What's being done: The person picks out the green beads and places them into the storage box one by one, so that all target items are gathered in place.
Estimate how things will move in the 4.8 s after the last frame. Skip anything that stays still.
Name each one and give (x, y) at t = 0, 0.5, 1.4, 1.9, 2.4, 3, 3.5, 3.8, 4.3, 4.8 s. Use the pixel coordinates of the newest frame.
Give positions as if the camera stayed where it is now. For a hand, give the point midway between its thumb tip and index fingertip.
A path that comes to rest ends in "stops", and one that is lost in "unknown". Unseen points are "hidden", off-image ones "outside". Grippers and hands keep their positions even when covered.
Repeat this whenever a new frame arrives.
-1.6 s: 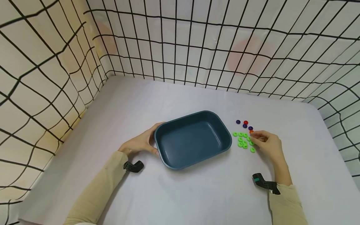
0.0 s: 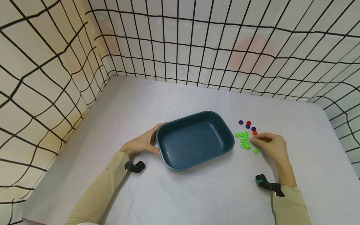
green ring bead: (251, 141) (255, 137) (226, 115) (191, 113) (177, 134) (169, 142) stops
right hand: (254, 138) (256, 135) (229, 112) (194, 111) (179, 133) (172, 141) (170, 142) (168, 143) (171, 137) (248, 119)

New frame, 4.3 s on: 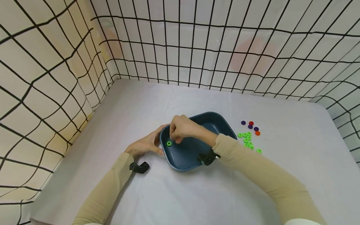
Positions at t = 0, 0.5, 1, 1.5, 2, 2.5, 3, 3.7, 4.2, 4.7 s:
green ring bead: (259, 151) (259, 151) (259, 151) (258, 151) (257, 151) (257, 151) (258, 150) (258, 146) (258, 144) (234, 123)
right hand: (174, 137) (250, 119) (261, 147) (260, 150) (259, 151) (259, 150) (260, 150) (261, 145) (260, 143) (236, 123)

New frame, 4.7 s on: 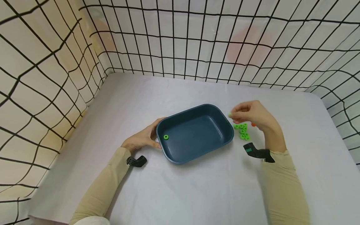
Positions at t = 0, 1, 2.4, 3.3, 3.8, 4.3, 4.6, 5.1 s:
green ring bead: (230, 115) (172, 133) stops
right hand: (233, 115) (175, 134) (176, 129) (252, 134) (252, 139) stops

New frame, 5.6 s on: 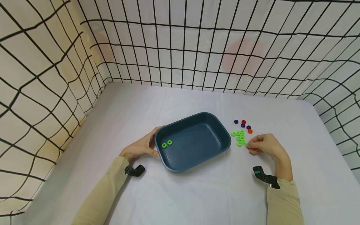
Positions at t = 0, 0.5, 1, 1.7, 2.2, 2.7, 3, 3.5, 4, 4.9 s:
green ring bead: (246, 146) (247, 146) (246, 145) (247, 144) (249, 139) (229, 114) (192, 120) (176, 136) stops
right hand: (249, 144) (249, 144) (249, 143) (249, 142) (251, 137) (231, 114) (196, 121) (180, 134) stops

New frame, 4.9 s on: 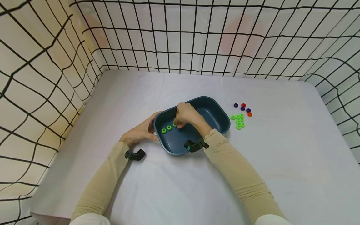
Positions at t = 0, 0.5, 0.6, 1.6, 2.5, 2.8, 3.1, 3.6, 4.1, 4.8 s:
green ring bead: (242, 125) (242, 125) (242, 125) (242, 125) (244, 125) (245, 126) (245, 126) (245, 126) (246, 126) (232, 102)
right hand: (178, 123) (226, 96) (233, 99) (245, 124) (248, 125) (249, 125) (249, 125) (249, 125) (249, 124) (235, 101)

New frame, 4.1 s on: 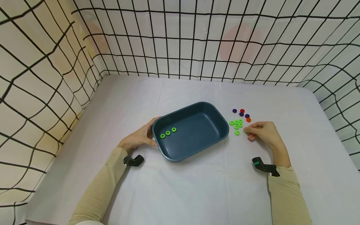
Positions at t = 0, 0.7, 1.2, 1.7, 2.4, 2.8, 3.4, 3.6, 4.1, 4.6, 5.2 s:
green ring bead: (245, 131) (230, 108) (194, 106) (181, 122) (180, 126) stops
right hand: (248, 129) (233, 107) (197, 106) (184, 121) (183, 125) (183, 125) (183, 125) (184, 124) (217, 102) (248, 127) (240, 132)

